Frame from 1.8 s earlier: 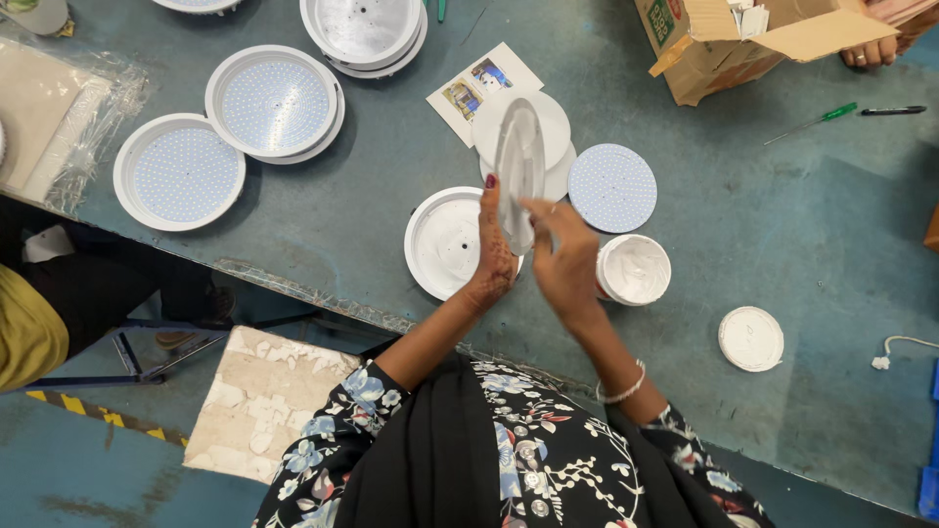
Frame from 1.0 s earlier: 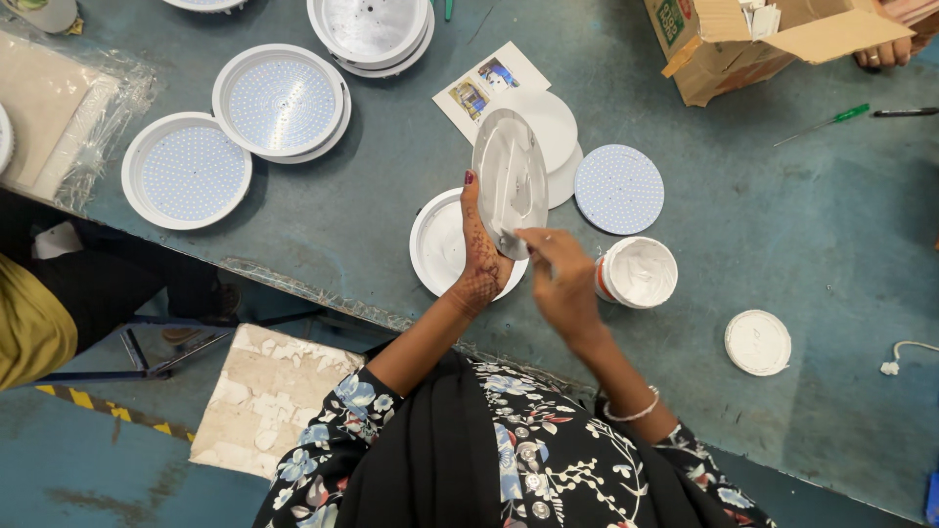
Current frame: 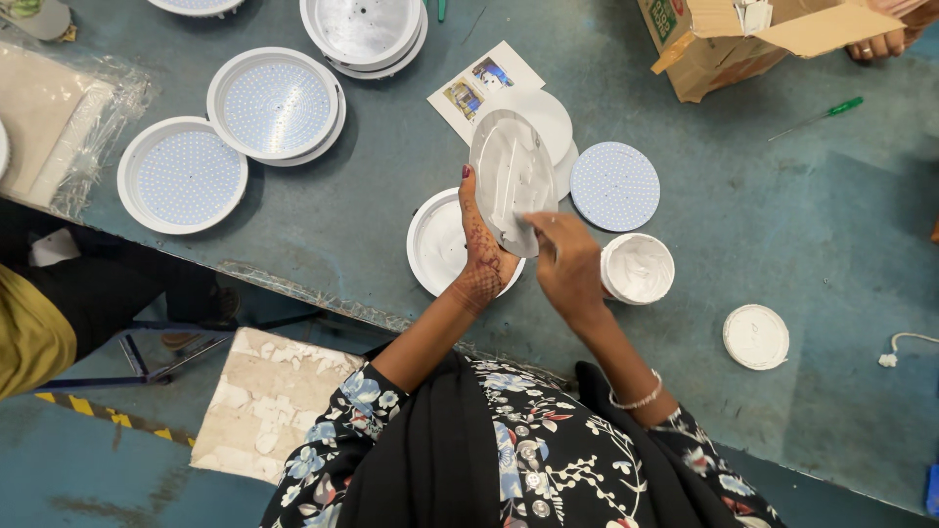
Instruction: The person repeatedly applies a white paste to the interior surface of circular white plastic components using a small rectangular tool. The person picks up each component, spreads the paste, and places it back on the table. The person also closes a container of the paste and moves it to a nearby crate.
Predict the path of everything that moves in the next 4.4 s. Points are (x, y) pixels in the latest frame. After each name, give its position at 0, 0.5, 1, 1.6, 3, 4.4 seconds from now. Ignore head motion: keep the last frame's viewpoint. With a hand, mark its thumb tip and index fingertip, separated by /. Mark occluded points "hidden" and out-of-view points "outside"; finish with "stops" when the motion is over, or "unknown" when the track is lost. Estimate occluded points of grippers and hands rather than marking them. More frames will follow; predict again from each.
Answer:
round LED board with metal back: (512, 182) (512, 193) (517, 198) (515, 196) (528, 209) (515, 194)
small rectangular metal scraper: (527, 226) (557, 195) (566, 173) (507, 223) (585, 197) (561, 193)
left hand: (465, 174)/(504, 161) (461, 176)/(502, 164) (473, 179)/(513, 173) (473, 173)/(522, 176) (470, 176)/(526, 176) (449, 166)/(503, 157)
right hand: (542, 235)/(529, 218) (570, 204)/(553, 187) (555, 178)/(556, 168) (510, 229)/(498, 209) (593, 206)/(581, 187) (567, 199)/(555, 181)

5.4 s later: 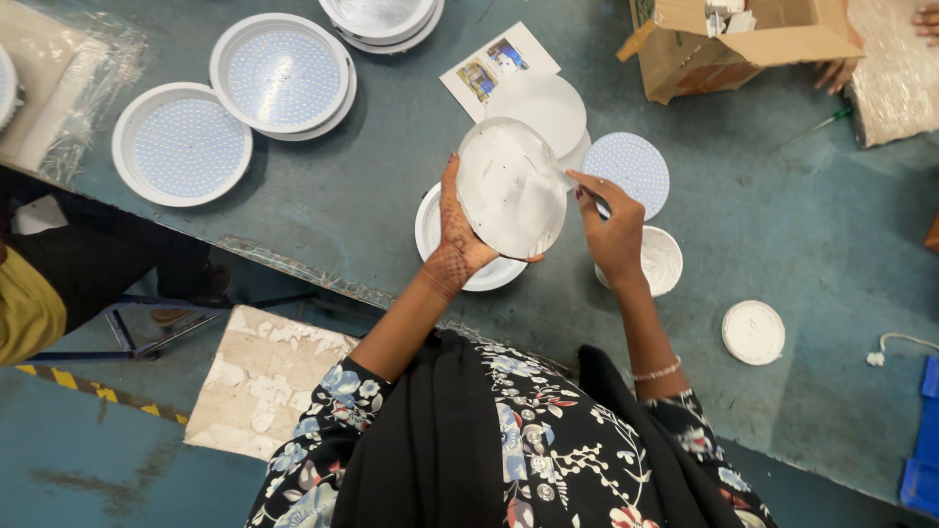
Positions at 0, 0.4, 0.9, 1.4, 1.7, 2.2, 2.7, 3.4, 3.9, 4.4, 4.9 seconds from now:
round LED board with metal back: (511, 188) (485, 174) (477, 223) (478, 230) (418, 203) (349, 187) stops
round white light housing: (469, 239) (469, 239) (476, 229) (477, 231) (417, 202) (347, 185) stops
small rectangular metal scraper: (585, 192) (546, 224) (635, 208) (659, 229) (655, 228) (693, 246) (719, 291) (630, 273) (636, 267) (638, 266) (652, 269)
round white light housing: (380, 6) (380, 6) (380, 6) (380, 6) (380, 6) (380, 6) outside (408, 88) (501, 222) (503, 232) (508, 244)
left hand: (467, 154)/(512, 149) (440, 141)/(487, 134) (491, 277)/(494, 228) (471, 300)/(494, 248) (435, 269)/(436, 214) (386, 181)/(373, 139) outside (349, 91)/(341, 79) (455, 228)/(440, 227) (458, 238)/(440, 216) (476, 215)/(481, 222)
right hand: (579, 198)/(569, 174) (567, 249)/(542, 220) (635, 216)/(634, 195) (657, 236)/(660, 215) (653, 235)/(655, 214) (690, 250)/(698, 233) (719, 294)/(726, 288) (632, 280)/(628, 270) (635, 276)/(624, 268) (632, 263)/(639, 251) (658, 270)/(667, 265)

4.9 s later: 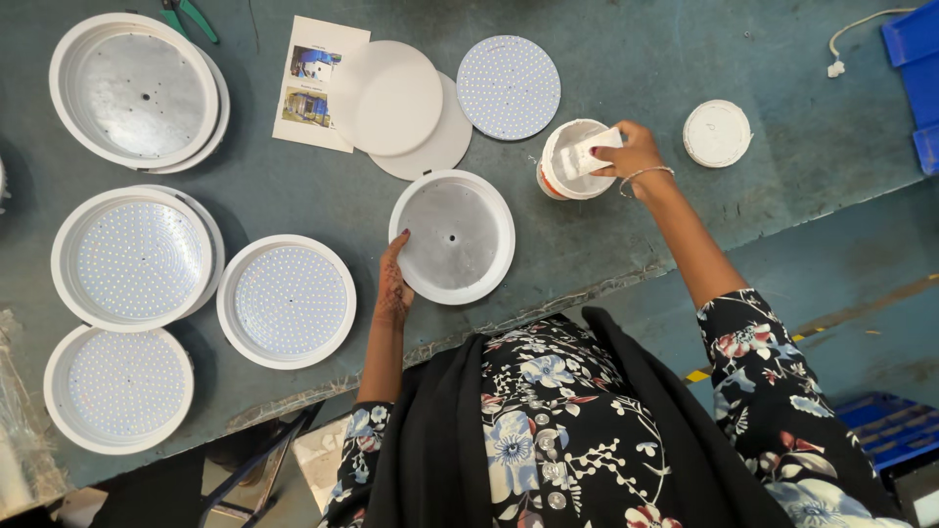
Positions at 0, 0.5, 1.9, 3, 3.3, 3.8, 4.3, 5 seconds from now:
small rectangular metal scraper: (590, 153) (497, 192) (454, 180) (482, 215) (477, 219) (467, 256) (476, 243) (482, 238)
round white light housing: (452, 236) (458, 233) (443, 221) (441, 213) (446, 216) (452, 228) stops
left hand: (405, 234)/(415, 231) (408, 215)/(417, 200) (422, 190)/(422, 166) (399, 170)/(414, 161) (411, 176)/(417, 160) (428, 206)/(426, 184) (405, 200)/(406, 184) (409, 201)/(411, 183)
right hand: (595, 151)/(600, 139) (503, 206)/(495, 184) (447, 188)/(447, 171) (502, 226)/(484, 212) (494, 235)/(484, 221) (463, 263)/(465, 258) (488, 252)/(475, 239) (492, 233)/(494, 230)

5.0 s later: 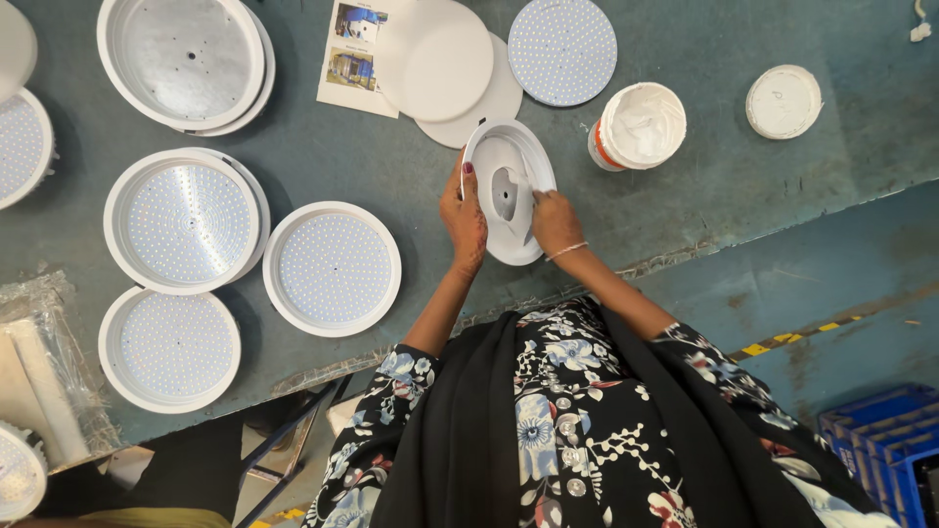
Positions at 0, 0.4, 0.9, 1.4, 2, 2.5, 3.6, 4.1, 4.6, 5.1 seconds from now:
small rectangular metal scraper: (528, 210) (532, 143) (499, 225) (502, 197) (515, 193) (539, 188) (550, 183) (549, 183) (482, 183) (608, 158)
left hand: (467, 165)/(467, 148) (475, 173)/(473, 155) (461, 157)/(467, 142) (464, 146)/(468, 133) (460, 143)/(464, 135) (462, 144)/(469, 132) (460, 152)/(466, 139) (465, 159)/(470, 143) (456, 158)/(467, 144) (482, 127)/(466, 111)
right hand: (538, 204)/(540, 201) (521, 154)/(533, 154) (515, 233)/(492, 220) (512, 199)/(495, 184) (529, 201)/(515, 186) (556, 201)/(540, 187) (553, 196)/(541, 181) (544, 191)/(550, 193) (491, 193)/(489, 185) (604, 172)/(603, 172)

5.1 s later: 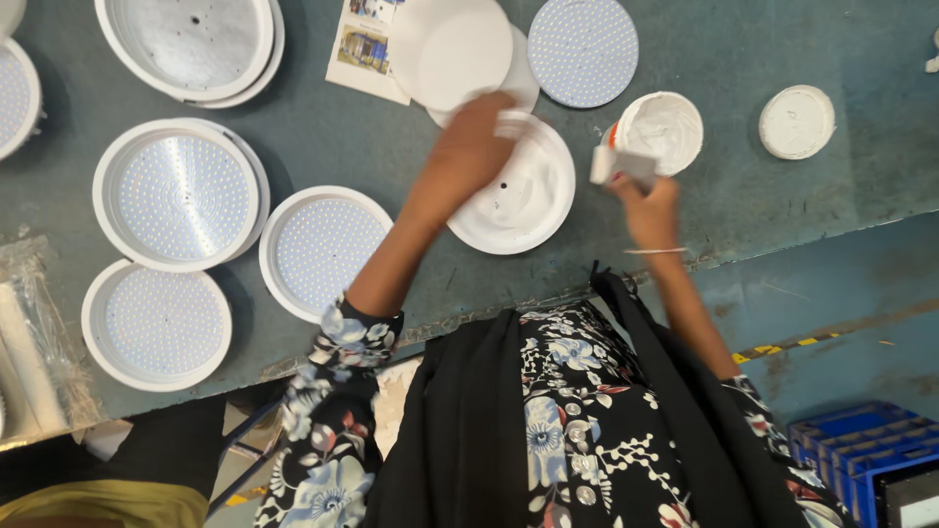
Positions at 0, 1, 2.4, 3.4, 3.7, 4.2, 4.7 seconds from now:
small rectangular metal scraper: (624, 167) hidden hidden (678, 126) (673, 133) stops
round LED board with metal back: (582, 50) (582, 50) (582, 38) (543, 151) (612, 193) (698, 233) (691, 231)
left hand: (499, 124)/(484, 106) (756, 199)/(759, 169) (639, 53)/(590, 4) (476, 156)/(509, 135) (539, 171)/(572, 168) (620, 174)/(684, 184) (637, 194)/(652, 194)
right hand: (618, 181)/(617, 180) (761, 138)/(758, 133) (623, 159)/(615, 153) (691, 127)/(685, 117) (680, 142)/(675, 126) (680, 149)/(677, 132) (678, 141)/(679, 121)

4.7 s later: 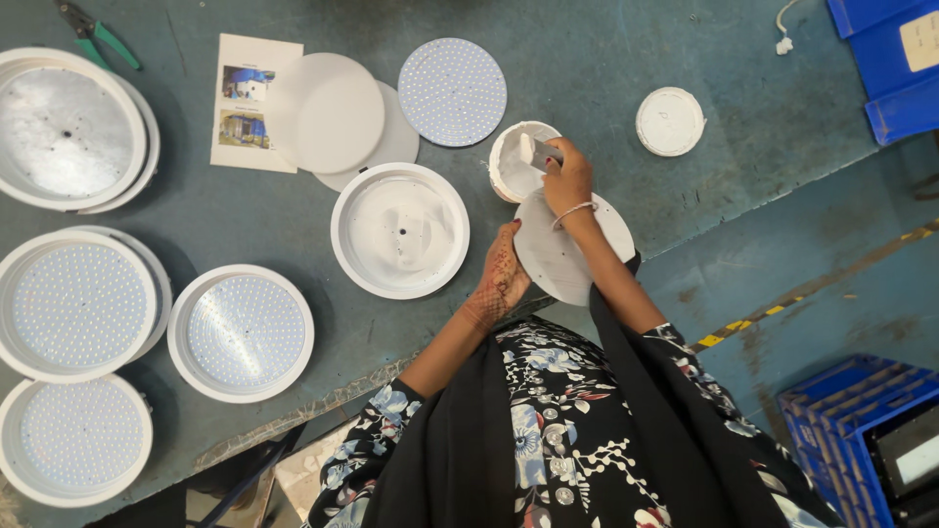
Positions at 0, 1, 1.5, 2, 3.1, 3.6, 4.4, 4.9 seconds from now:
small rectangular metal scraper: (540, 153) (574, 117) (558, 129) (521, 157) (558, 141) (543, 173) (554, 148) (546, 130)
round LED board with metal back: (574, 246) (545, 197) (519, 210) (414, 213) hidden hidden hidden hidden
left hand: (517, 221)/(536, 217) (457, 193)/(504, 174) (428, 203)/(513, 180) (337, 225)/(404, 188) unknown
right hand: (550, 162)/(546, 144) (585, 132)/(583, 117) (568, 144)/(564, 134) (538, 162)/(522, 161) (566, 138)/(563, 131) (557, 175)/(542, 168) (567, 142)/(562, 133) (562, 131)/(548, 117)

